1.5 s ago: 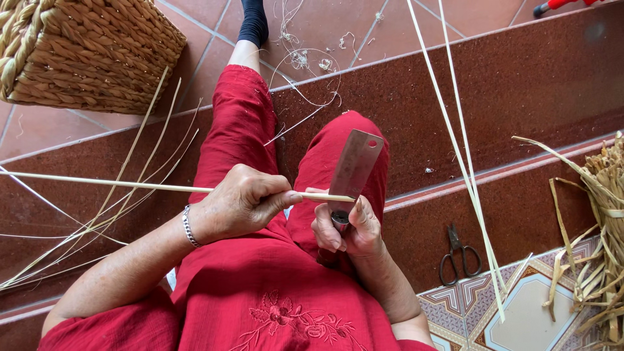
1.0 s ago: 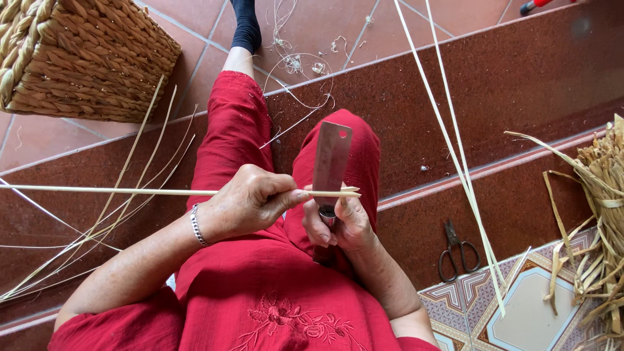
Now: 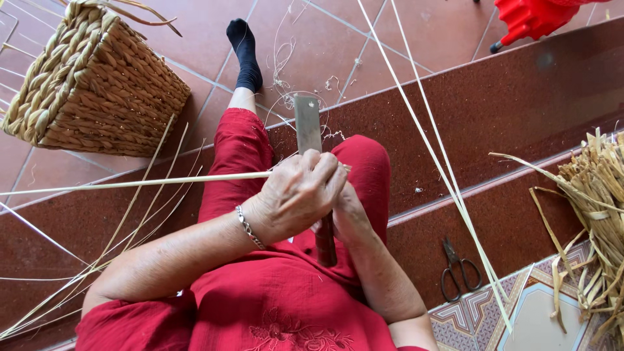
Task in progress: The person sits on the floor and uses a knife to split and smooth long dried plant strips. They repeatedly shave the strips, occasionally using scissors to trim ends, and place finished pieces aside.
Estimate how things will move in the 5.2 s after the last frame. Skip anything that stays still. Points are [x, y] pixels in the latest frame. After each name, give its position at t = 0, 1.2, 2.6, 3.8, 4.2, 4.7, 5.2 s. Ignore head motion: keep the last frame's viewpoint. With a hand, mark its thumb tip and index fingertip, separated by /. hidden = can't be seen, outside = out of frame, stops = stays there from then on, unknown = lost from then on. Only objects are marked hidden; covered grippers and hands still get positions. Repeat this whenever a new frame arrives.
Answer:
cleaver knife with wooden handle: [310, 141] [328, 136] [321, 157] [310, 172] [335, 170] [307, 178] [333, 162]
long pale plant strip: [185, 179] [190, 149] [212, 158] [275, 174] [288, 169] [296, 174] [295, 157]
left hand: [330, 186]/[336, 170] [309, 148]/[301, 142] [311, 147]/[308, 115] [293, 178]/[287, 175] [274, 173]/[269, 173] [288, 174]/[280, 173] [260, 163]/[249, 168]
right hand: [332, 180]/[314, 184] [340, 133]/[320, 138] [331, 156]/[314, 157] [333, 174]/[294, 168] [354, 167]/[298, 161] [330, 174]/[283, 162] [355, 157]/[306, 144]

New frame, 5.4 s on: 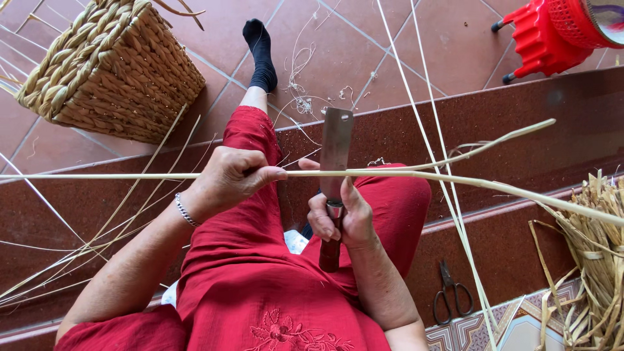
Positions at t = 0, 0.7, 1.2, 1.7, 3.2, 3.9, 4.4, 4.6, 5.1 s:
cleaver knife with wooden handle: [332, 183] [357, 173] [314, 187] [348, 174] [312, 177] [352, 167] [345, 170] [339, 171] [336, 174]
long pale plant strip: [307, 174] [309, 162] [301, 175] [303, 159] [298, 163] [295, 158] [296, 157] [297, 157] [292, 167]
left hand: [280, 174]/[264, 176] [252, 168]/[249, 168] [282, 179]/[269, 183] [241, 162]/[236, 164] [279, 169]/[271, 171] [224, 175]/[217, 182] [219, 176]/[212, 184] [217, 176]/[213, 183] [212, 181]/[214, 181]
right hand: [356, 175]/[305, 160] [382, 168]/[333, 147] [330, 179]/[286, 167] [374, 162]/[328, 142] [337, 164]/[295, 154] [373, 155]/[324, 139] [364, 157]/[316, 146] [358, 158]/[314, 145] [364, 162]/[312, 151]

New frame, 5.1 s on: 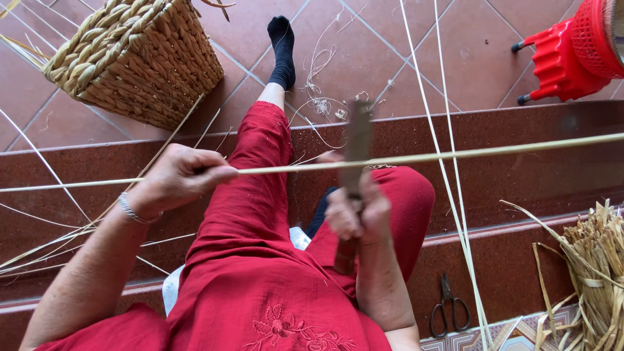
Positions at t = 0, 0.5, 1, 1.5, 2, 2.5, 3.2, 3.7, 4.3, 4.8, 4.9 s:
cleaver knife with wooden handle: [352, 178] [341, 181] [297, 193] [335, 182] [287, 195] [296, 188] [295, 181] [244, 206] [259, 190] [219, 212] [214, 213]
long pale plant strip: [307, 168] [304, 174] [297, 181] [298, 170] [289, 178] [276, 174] [254, 170] [246, 190] [240, 174] [219, 192] [217, 191]
left hand: [228, 174]/[230, 173] [240, 183]/[235, 183] [278, 183]/[269, 184] [223, 188]/[216, 193] [257, 188]/[246, 193] [211, 192]/[205, 196] [163, 195]/[163, 196] [209, 200]/[201, 204] [137, 220]/[142, 216] [170, 213]/[169, 216] [168, 212]/[166, 215]
right hand: [381, 169]/[330, 153] [363, 171]/[310, 161] [313, 184]/[275, 178] [352, 170]/[310, 156] [305, 180]/[269, 174] [313, 172]/[272, 163] [310, 163]/[270, 156] [252, 191]/[217, 191] [269, 174]/[231, 170] [224, 195]/[188, 195] [220, 194]/[184, 194]

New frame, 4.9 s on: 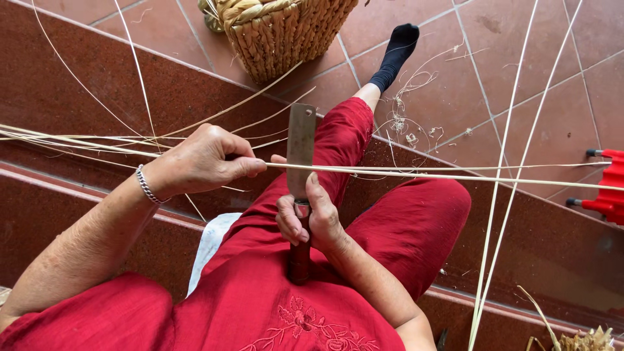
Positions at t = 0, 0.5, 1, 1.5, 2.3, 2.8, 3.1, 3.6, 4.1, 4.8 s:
cleaver knife with wooden handle: [299, 185] [302, 160] [313, 153] [275, 146] [336, 164] [330, 174] [348, 167] [321, 182] [316, 175] [307, 188]
long pale plant strip: [310, 168] [371, 187] [338, 167] [381, 151] [334, 153] [325, 164] [332, 167] [334, 164] [333, 168] [328, 174]
left hand: [262, 166]/[254, 167] [362, 193]/[358, 171] [387, 188]/[388, 187] [454, 165]/[458, 165] [266, 160]/[254, 135] [267, 176]/[266, 174] [263, 179]/[263, 177] [262, 180]/[262, 176] [264, 181]/[264, 180] [271, 183]/[272, 181]
right hand: [317, 172]/[277, 157] [310, 174]/[296, 160] [295, 173]/[299, 172] [270, 156]/[271, 159] [330, 172]/[320, 160] [327, 182]/[313, 161] [344, 172]/[330, 155] [325, 179]/[300, 164] [314, 183]/[302, 167] [324, 178]/[284, 173]

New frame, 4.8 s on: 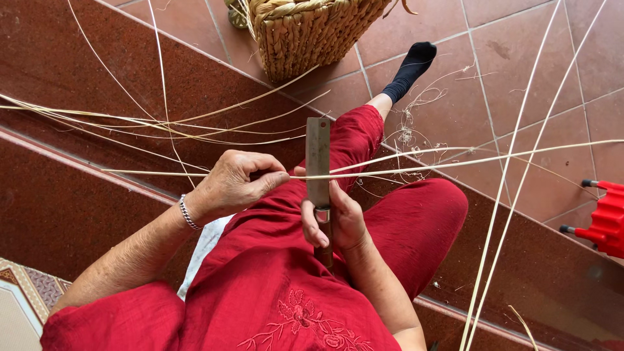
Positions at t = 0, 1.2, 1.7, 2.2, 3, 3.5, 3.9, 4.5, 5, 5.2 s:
cleaver knife with wooden handle: [319, 187] [318, 190] [327, 187] [307, 227] [299, 179] [244, 190] [294, 178] [399, 191] [447, 250] [447, 250]
long pale plant strip: [341, 175] [339, 182] [347, 180] [359, 159] [381, 146] [331, 125] [236, 41] [371, 92] [373, 83] [361, 88]
left hand: [284, 178]/[285, 176] [295, 185]/[290, 183] [280, 190]/[279, 192] [348, 182]/[344, 158] [363, 156]/[358, 161] [464, 79]/[458, 88] [417, 73]/[415, 69] [342, 92]/[341, 86] [364, 81]/[357, 79] [352, 82]/[346, 82]
right hand: [337, 179]/[297, 169] [340, 184]/[300, 176] [340, 188]/[300, 177] [304, 180]/[294, 185] [297, 180]/[293, 191] [255, 210]/[258, 210] [302, 196]/[290, 200] [417, 201]/[383, 184] [481, 249]/[457, 223] [475, 251]/[456, 232]

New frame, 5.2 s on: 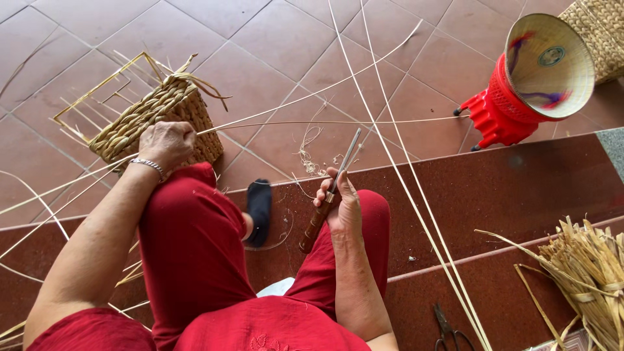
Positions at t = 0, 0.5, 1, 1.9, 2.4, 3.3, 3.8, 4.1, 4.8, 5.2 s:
cleaver knife with wooden handle: [332, 187] [310, 180] [303, 166] [227, 191] [220, 222] [247, 206] [251, 206] [230, 221] [252, 205] [254, 202]
long pale plant strip: [205, 132] [212, 134] [199, 148] [233, 167] [229, 189] [223, 207] [225, 205] [237, 197] [227, 213] [228, 209]
left hand: [193, 132]/[193, 135] [186, 142]/[182, 145] [173, 143]/[173, 144] [173, 238]/[178, 231] [199, 232]/[202, 224] [158, 277]/[161, 268] [181, 253]/[186, 246] [209, 230]/[209, 226] [183, 261]/[183, 255] [154, 283]/[157, 277]
right hand: [345, 174]/[331, 172] [313, 167]/[310, 172] [297, 148]/[296, 150] [228, 186]/[219, 181] [218, 217]/[212, 211] [244, 199]/[240, 193] [246, 196]/[243, 189] [231, 217]/[226, 211] [246, 200]/[245, 196] [253, 194]/[252, 190]

